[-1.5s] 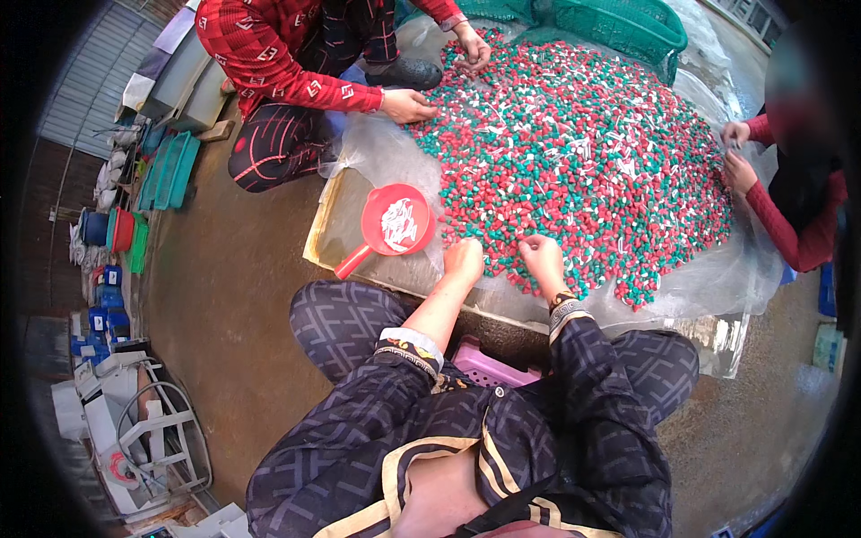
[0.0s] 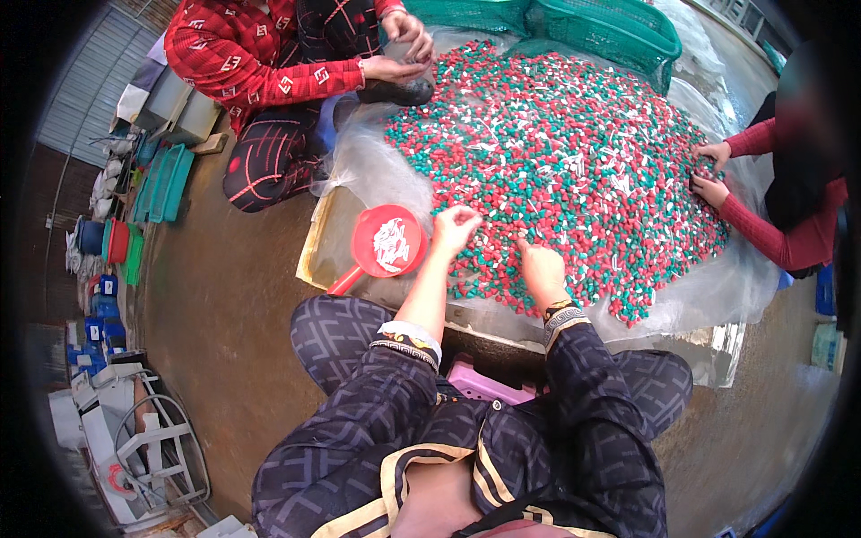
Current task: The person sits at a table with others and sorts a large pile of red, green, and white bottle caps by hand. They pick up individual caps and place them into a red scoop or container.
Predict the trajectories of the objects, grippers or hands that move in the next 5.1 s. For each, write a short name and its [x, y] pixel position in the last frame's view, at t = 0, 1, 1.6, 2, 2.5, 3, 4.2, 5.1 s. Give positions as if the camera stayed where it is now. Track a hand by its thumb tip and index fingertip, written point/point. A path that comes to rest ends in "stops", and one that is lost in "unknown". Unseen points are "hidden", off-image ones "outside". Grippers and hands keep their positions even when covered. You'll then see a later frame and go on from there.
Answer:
left hand: [481, 220]/[477, 215] [465, 235]/[460, 227] [465, 217]/[455, 208] [458, 201]/[457, 199] [530, 217]/[528, 207] [508, 203]/[509, 199] [517, 203]/[519, 203] [532, 192]/[530, 191]
right hand: [527, 251]/[522, 244] [531, 257]/[529, 251] [523, 252]/[523, 250] [535, 238]/[536, 238] [593, 226]/[593, 234] [559, 235]/[566, 236] [623, 250]/[622, 259] [617, 262]/[622, 262]

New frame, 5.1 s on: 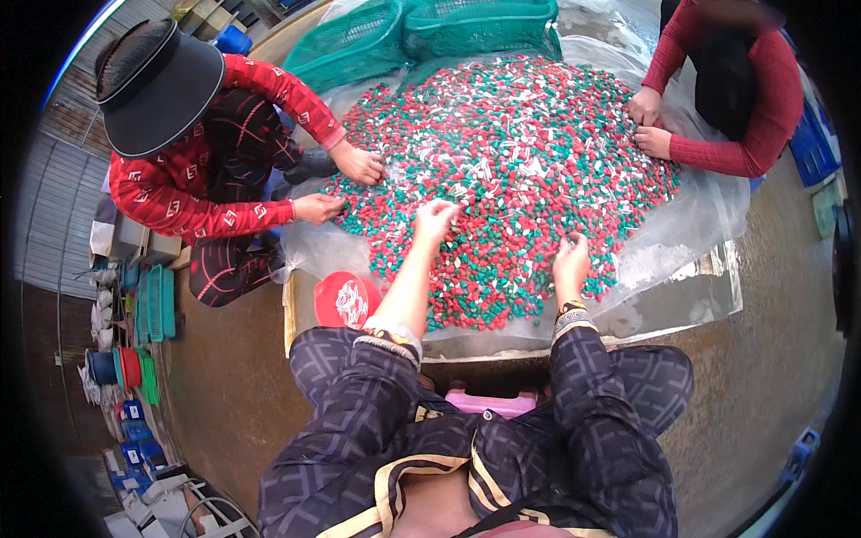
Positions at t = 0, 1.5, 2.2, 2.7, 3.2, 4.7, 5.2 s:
left hand: [454, 209]/[454, 208] [478, 252]/[479, 251] [466, 254]/[464, 250] [485, 265]/[477, 262] [423, 234]/[419, 226] [475, 261]/[474, 262] [463, 242]/[464, 242]
right hand: [565, 240]/[572, 237] [571, 249]/[575, 247] [540, 224]/[534, 233] [520, 233]/[523, 246] [522, 274]/[527, 270] [524, 271]/[532, 262] [526, 272]/[533, 265]

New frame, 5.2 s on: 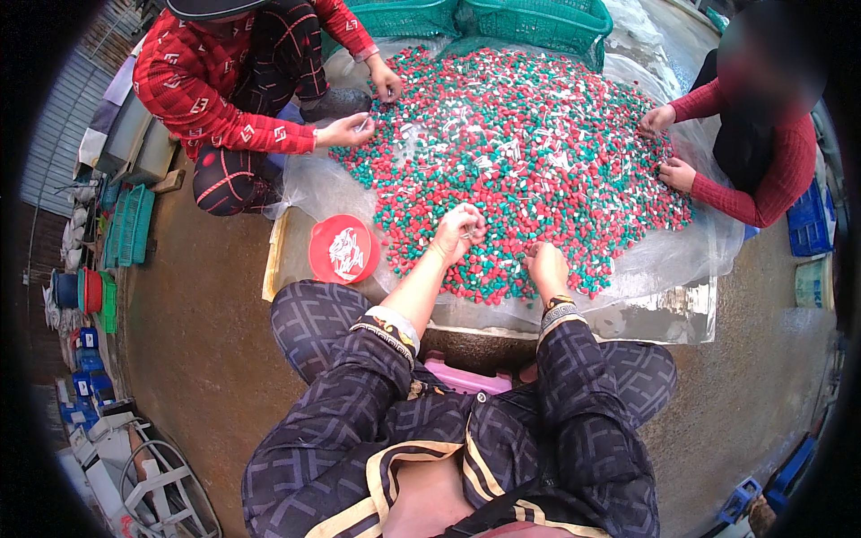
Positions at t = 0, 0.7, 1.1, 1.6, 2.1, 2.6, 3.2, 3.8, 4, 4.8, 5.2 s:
red plastic scoop: [343, 252] [343, 252] [343, 252] [343, 252] [343, 252] [343, 252] [343, 252] [342, 251] [351, 246] [487, 276] [499, 278]
left hand: [477, 216]/[477, 215] [517, 265]/[517, 259] [516, 270]/[516, 264] [541, 252]/[536, 252] [536, 278]/[535, 274] [539, 285]/[535, 282] [380, 214]/[375, 208] [329, 262]/[322, 247] [325, 252]/[334, 229] [454, 253]/[465, 245] [466, 261]/[475, 254]
right hand: [526, 259]/[534, 253] [617, 201]/[619, 193] [643, 249]/[635, 245] [579, 300]/[578, 292] [607, 275]/[605, 275] [626, 260]/[624, 266] [619, 262]/[621, 261] [583, 212]/[585, 207] [505, 213]/[510, 210] [506, 259]/[506, 260] [516, 252]/[514, 254]

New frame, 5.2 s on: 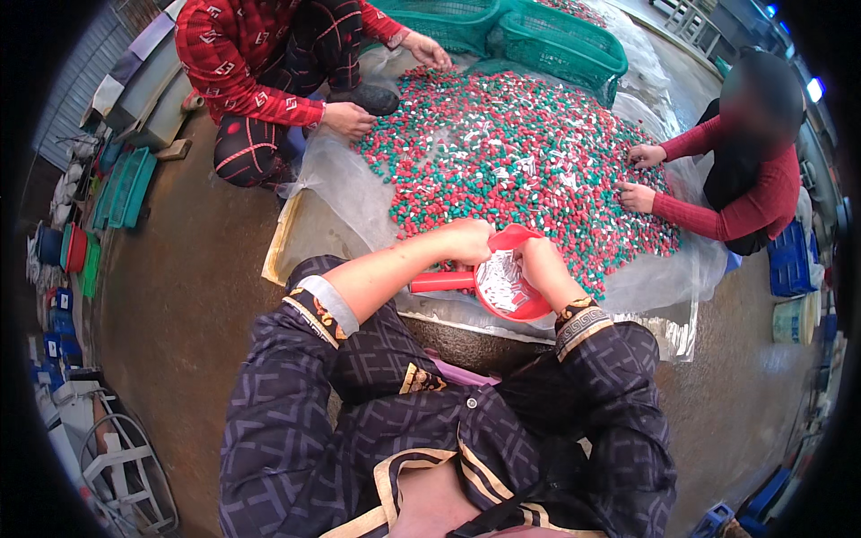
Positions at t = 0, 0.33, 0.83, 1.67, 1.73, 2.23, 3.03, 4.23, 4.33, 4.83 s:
red plastic scoop: [510, 274] [514, 270] [514, 268] [514, 296] [515, 295] [545, 316] [561, 300] stops
pink plastic stool: [461, 374] [461, 374] [461, 374] [461, 374] [461, 374] [461, 374] [461, 374] [443, 406] [440, 397] [452, 405]
left hand: [483, 254]/[489, 251] [488, 254]/[494, 249] [490, 249]/[491, 246] [486, 283]/[480, 289] [488, 283]/[485, 287] [520, 303]/[521, 293] [478, 282]/[472, 276] [482, 363]/[472, 351] [483, 331]/[471, 313] [528, 460]/[530, 439]
right hand: [523, 256]/[521, 258] [529, 255]/[529, 259] [538, 250]/[536, 249] [511, 272]/[518, 275] [512, 272]/[518, 275] [564, 286]/[565, 281] [632, 235]/[631, 229] [593, 400]/[588, 400] [606, 382]/[603, 379] [553, 492]/[571, 489]

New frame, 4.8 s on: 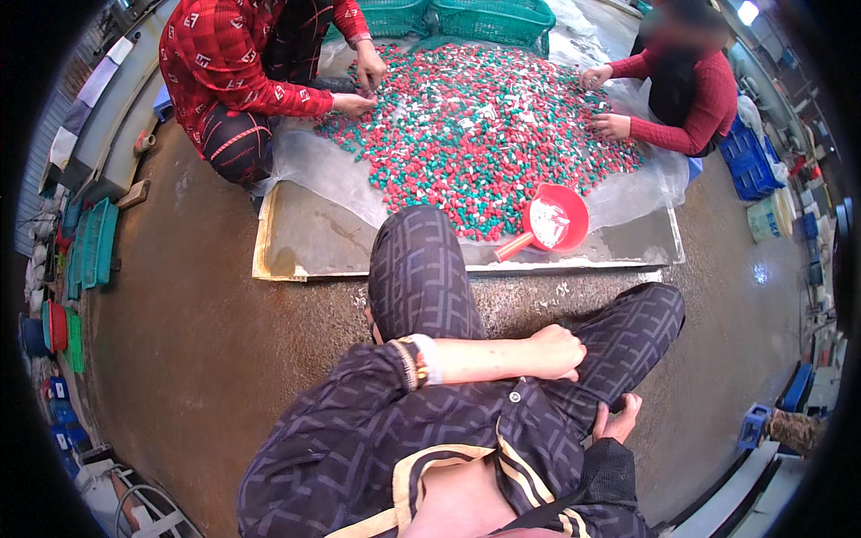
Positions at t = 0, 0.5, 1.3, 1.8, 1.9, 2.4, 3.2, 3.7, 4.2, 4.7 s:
pink plastic stool: [481, 343] [505, 335] stops
left hand: [570, 377]/[564, 355] [513, 336]/[506, 323] [372, 381]/[365, 384] [401, 385]/[397, 366] [404, 303]/[404, 277] [433, 203]/[440, 194] [418, 183]/[416, 180] [422, 195]/[421, 186] [391, 165]/[391, 159] [362, 162]/[359, 160]
right hand: [604, 405]/[621, 394] [569, 389]/[581, 382] [432, 391]/[429, 384] [471, 374]/[460, 368] [504, 326]/[491, 316] [532, 213]/[531, 208] [477, 199]/[475, 196] [480, 202]/[478, 195] [444, 208]/[437, 204] [447, 204]/[446, 199]

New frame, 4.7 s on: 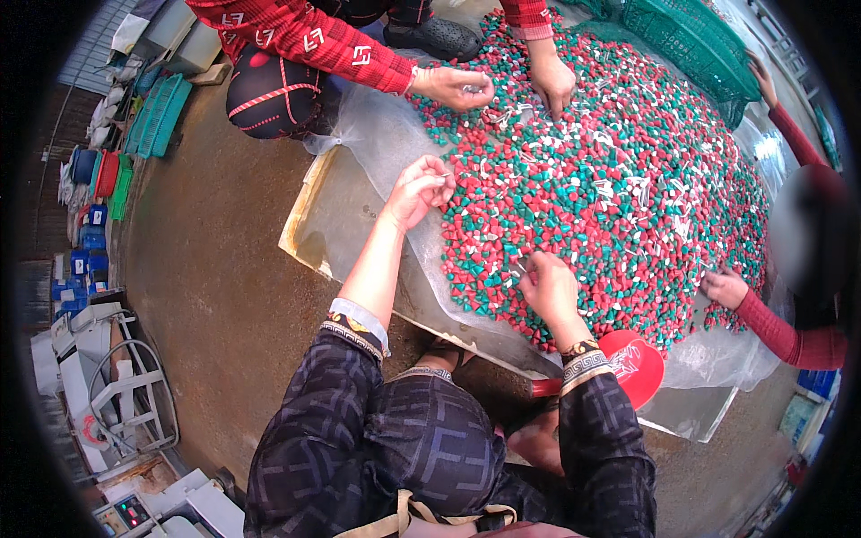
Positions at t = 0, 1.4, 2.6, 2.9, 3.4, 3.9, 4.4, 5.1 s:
handful of small silvery-white pieces: [441, 179] hidden [486, 171] [591, 186] [587, 176] [583, 165] [604, 145] [589, 166]
handful of small silvery-white pieces: [521, 268] hidden [607, 204] [645, 239] [665, 237] [685, 235] [665, 228] [638, 219]
left hand: [447, 175]/[445, 170] [506, 262]/[505, 261] [497, 156]/[499, 151] [592, 184]/[585, 177] [622, 173]/[617, 165] [602, 150]/[598, 159] [601, 137]/[600, 134] [607, 194]/[604, 188]
right hand: [531, 276]/[532, 270] [517, 248]/[506, 261] [612, 203]/[614, 203] [651, 215]/[649, 201] [633, 195]/[647, 191] [698, 218]/[693, 212] [670, 185]/[675, 180] [649, 220]/[650, 213]

